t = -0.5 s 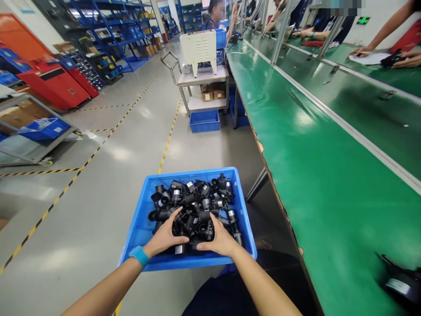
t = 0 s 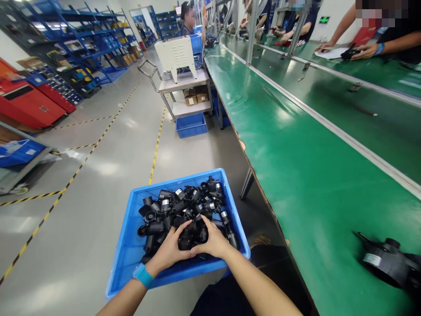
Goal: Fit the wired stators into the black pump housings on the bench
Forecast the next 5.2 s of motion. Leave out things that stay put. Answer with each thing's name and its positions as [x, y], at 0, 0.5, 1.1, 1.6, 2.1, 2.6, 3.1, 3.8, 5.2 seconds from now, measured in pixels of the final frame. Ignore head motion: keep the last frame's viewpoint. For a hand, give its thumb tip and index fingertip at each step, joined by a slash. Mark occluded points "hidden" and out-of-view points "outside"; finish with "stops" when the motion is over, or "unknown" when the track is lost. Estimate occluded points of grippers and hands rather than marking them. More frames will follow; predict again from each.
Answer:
first handful of black pump housings: [193, 234] [197, 221] [290, 212] [381, 247] [381, 247] [381, 247] [381, 247] [381, 247] hidden
second handful of black pump housings: hidden hidden hidden hidden [191, 244] [191, 242] [191, 242] [202, 227] outside
left hand: [193, 250]/[191, 220] [196, 236]/[199, 208] [305, 265]/[327, 215] [375, 294]/[411, 239] [182, 259]/[174, 234] [188, 258]/[183, 227] [187, 260]/[191, 230] [207, 242]/[208, 210] outside
right hand: [193, 256]/[202, 215] [196, 234]/[204, 211] [302, 248]/[325, 221] outside [207, 262]/[213, 223] [206, 265]/[205, 225] [203, 265]/[201, 236] [201, 243]/[207, 223] outside

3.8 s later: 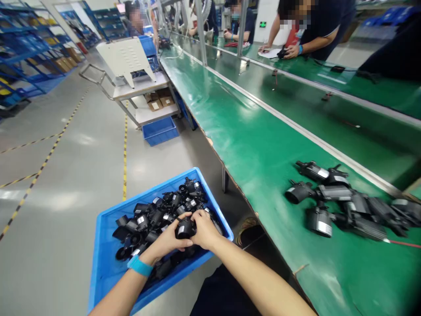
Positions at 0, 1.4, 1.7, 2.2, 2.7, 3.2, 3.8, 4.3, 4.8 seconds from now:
second handful of black pump housings: [186, 229] [363, 236] [365, 229] [407, 227] hidden hidden hidden hidden hidden
left hand: [193, 241]/[190, 211] [389, 253]/outside outside outside outside outside outside outside [354, 262]/[400, 265]
right hand: [188, 245]/[191, 224] outside outside outside outside outside outside outside outside

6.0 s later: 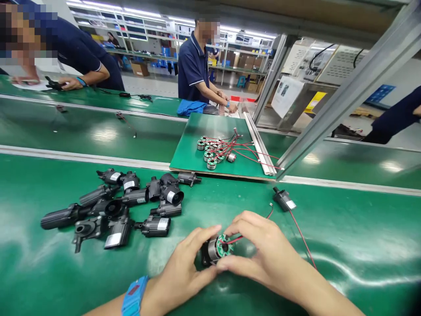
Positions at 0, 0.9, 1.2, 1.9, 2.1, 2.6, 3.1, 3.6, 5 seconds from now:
black pump housing: [208, 254] [217, 289] [204, 258] [206, 253] [207, 239] [238, 237] [283, 199] stops
black pump housing: [155, 226] [155, 226] [155, 226] [155, 226] [155, 226] [155, 226] [160, 230] [192, 237] [202, 234]
red-wired stator: [222, 247] [221, 261] [215, 254] [212, 249] [209, 236] hidden hidden hidden hidden
red-wired stator: hidden hidden hidden hidden hidden hidden hidden [210, 161] [207, 232]
left hand: [215, 263]/[218, 229] [218, 306]/[229, 272] [218, 274]/[211, 227] [209, 265]/[220, 264] [208, 257]/[219, 254] [197, 240]/[194, 227] [153, 234]/[164, 224] [203, 254]/[202, 228] [204, 247]/[200, 224]
right hand: [219, 268]/[226, 239] [229, 287]/[213, 250] [220, 276]/[209, 244] [213, 273]/[211, 250] [214, 260]/[210, 242] [244, 253]/[251, 245] [277, 205]/[289, 200] [214, 165]/[205, 157] [192, 263]/[214, 227]

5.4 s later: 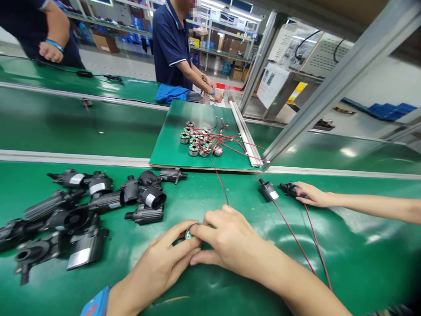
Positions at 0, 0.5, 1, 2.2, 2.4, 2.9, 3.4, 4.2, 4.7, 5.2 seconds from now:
black pump housing: [186, 237] [194, 227] [257, 202] [266, 195] stops
black pump housing: [146, 214] [146, 214] [146, 214] [192, 231] [197, 232] [198, 250] [199, 250] [202, 234] [245, 210] [258, 203]
black pump housing: [153, 197] [153, 197] [153, 197] [153, 197] [153, 197] [153, 197] [153, 197] [153, 197] [153, 197] [142, 233]
red-wired stator: hidden hidden hidden [215, 172] [213, 210] [206, 246] [208, 247] [205, 230] hidden hidden
left hand: [189, 250]/[202, 244] [199, 235]/[204, 214] [249, 209]/[264, 200] [200, 241]/[201, 220] [203, 243]/[198, 212] [211, 265]/[215, 237] [211, 264]/[202, 225] [206, 250]/[219, 244] [249, 212]/[252, 212] [156, 229]/[166, 203]
right hand: [189, 268]/[197, 238] [252, 235]/[237, 227] [305, 268]/[281, 242] [212, 177]/[215, 170] [210, 224]/[209, 202] [198, 292]/[200, 225] [196, 273]/[208, 238] [210, 249]/[200, 232] [298, 261]/[266, 242] [298, 232]/[276, 236]

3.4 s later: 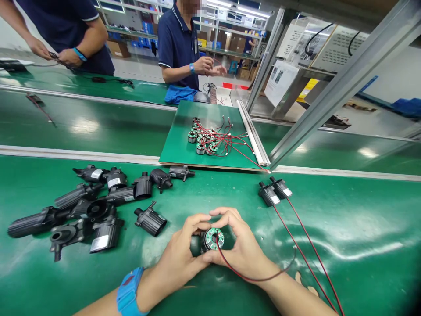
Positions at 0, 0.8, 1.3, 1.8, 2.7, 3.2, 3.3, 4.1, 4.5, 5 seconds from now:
black pump housing: [205, 242] [208, 227] [251, 207] [265, 200] stops
black pump housing: [151, 220] [151, 220] [151, 220] [152, 224] [183, 223] [186, 229] [188, 231] [186, 223] [206, 212] [251, 201]
red-wired stator: [214, 239] [211, 224] hidden hidden hidden hidden hidden hidden hidden hidden
red-wired stator: hidden hidden hidden hidden [200, 149] [195, 222] [196, 227] [189, 219] hidden hidden
left hand: [216, 255]/[208, 219] [211, 242]/[224, 237] [254, 209]/[257, 209] [165, 221]/[174, 197] [196, 229]/[188, 218] [200, 235]/[196, 213] [202, 238]/[195, 209] [193, 234]/[198, 235] [201, 218]/[214, 206] [234, 190]/[237, 183]
right hand: [202, 262]/[214, 231] [215, 241]/[206, 225] [303, 258]/[271, 239] [304, 229]/[281, 233] [203, 153]/[195, 142] [198, 239]/[191, 215] [200, 246]/[195, 220] [194, 243]/[190, 221] [287, 253]/[256, 232] [299, 261]/[286, 236]

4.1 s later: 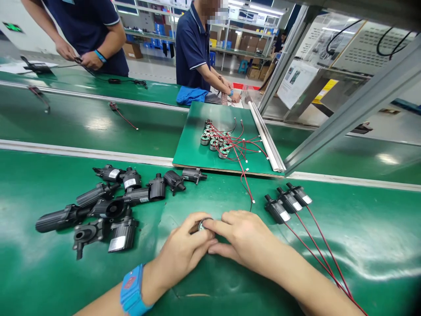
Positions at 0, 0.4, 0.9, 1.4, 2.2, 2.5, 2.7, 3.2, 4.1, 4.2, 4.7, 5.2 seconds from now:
black pump housing: [201, 230] [221, 219] [270, 211] stops
black pump housing: [174, 181] [174, 181] [174, 181] [185, 196] [196, 218] [199, 223] [201, 227] [199, 228] [202, 222] [203, 220] [215, 223] [261, 220]
red-wired stator: hidden hidden hidden [224, 149] [208, 164] [208, 217] [207, 224] [206, 224] [203, 219] hidden hidden hidden
left hand: [209, 242]/[214, 244] [215, 226]/[229, 214] [250, 199]/[253, 190] [176, 194]/[187, 190] [201, 227]/[200, 207] [209, 231]/[204, 205] [212, 235]/[203, 204] [205, 233]/[211, 227] [201, 232]/[210, 228] [203, 230]/[210, 224] [210, 226]/[224, 218] [222, 188]/[229, 182]
right hand: [210, 253]/[206, 228] [312, 273]/[277, 246] [323, 281]/[310, 254] [221, 156]/[221, 149] [210, 169]/[209, 156] [216, 229]/[207, 210] [212, 237]/[207, 214] [206, 243]/[204, 221] [203, 236]/[202, 219] [211, 238]/[208, 217] outside/[271, 307] unknown

